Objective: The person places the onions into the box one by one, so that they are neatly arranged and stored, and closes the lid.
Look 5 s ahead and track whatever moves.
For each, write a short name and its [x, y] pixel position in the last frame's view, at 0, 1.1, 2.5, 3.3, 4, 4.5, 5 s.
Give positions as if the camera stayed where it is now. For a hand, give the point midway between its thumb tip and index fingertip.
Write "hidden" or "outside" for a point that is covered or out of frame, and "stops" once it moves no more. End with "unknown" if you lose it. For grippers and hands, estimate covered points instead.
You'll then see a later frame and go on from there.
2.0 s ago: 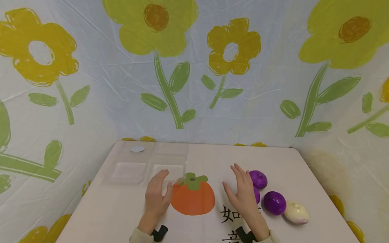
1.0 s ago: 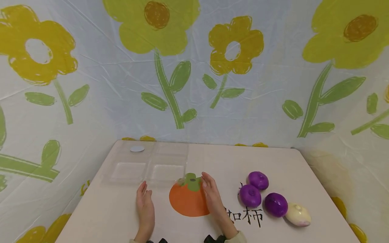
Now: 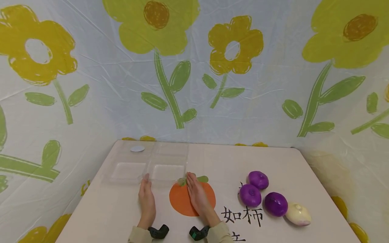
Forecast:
clear plastic clamshell box: [168, 166] [179, 167] [201, 169] stops
left hand: [147, 178] [157, 179] [182, 181] [183, 181] stops
right hand: [192, 176] [200, 179] [220, 184] [221, 184] [221, 185] [221, 185] [230, 182]

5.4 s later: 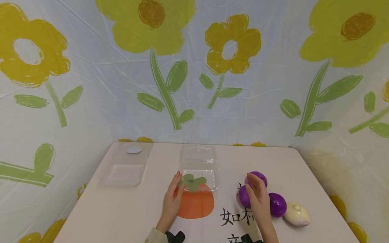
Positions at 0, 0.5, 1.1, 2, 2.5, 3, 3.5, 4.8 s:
purple onion: [246, 196] [248, 196] [244, 197] [244, 197] [243, 195] [239, 191] [234, 184] [201, 170]
right hand: [250, 180] [256, 187] [244, 194] [242, 196] [243, 194] [240, 190] [234, 183] [201, 170]

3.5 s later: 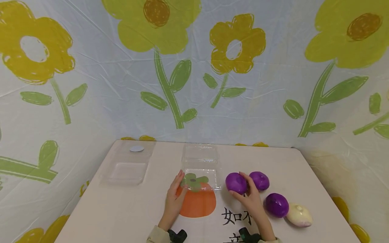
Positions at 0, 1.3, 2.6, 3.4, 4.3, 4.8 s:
purple onion: [236, 184] [204, 169] [194, 174] stops
right hand: [236, 182] [203, 169] [194, 172] [234, 159] [261, 176] [260, 177]

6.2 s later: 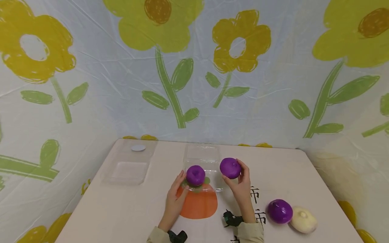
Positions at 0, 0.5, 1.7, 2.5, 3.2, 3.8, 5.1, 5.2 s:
purple onion: [230, 168] [217, 174] [213, 178] stops
right hand: [232, 169] [217, 174] [215, 176] [225, 165] stops

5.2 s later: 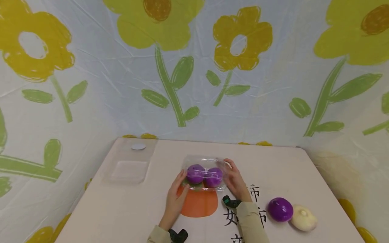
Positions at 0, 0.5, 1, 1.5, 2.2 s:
right hand: [225, 166] [225, 167] [227, 168] [233, 169] [225, 188]

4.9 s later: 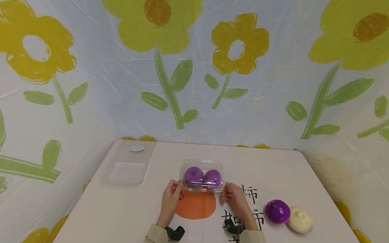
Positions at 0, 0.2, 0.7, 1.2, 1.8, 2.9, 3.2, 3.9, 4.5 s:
clear plastic clamshell box: [202, 176] [202, 175] [200, 171] [200, 174] [201, 174] [203, 153] [204, 148] stops
purple onion: [194, 177] [194, 177] [192, 175] [193, 176] [193, 175] [195, 154] [196, 150] stops
purple onion: [212, 179] [212, 179] [210, 171] [211, 175] [211, 174] [211, 154] [212, 149] stops
left hand: [182, 187] [180, 183] [185, 180] [188, 181] [188, 179] [190, 157] [191, 151] [189, 150] [181, 161]
right hand: [225, 187] [229, 182] [224, 177] [222, 180] [220, 180] [219, 159] [218, 158] [219, 157] [229, 156]

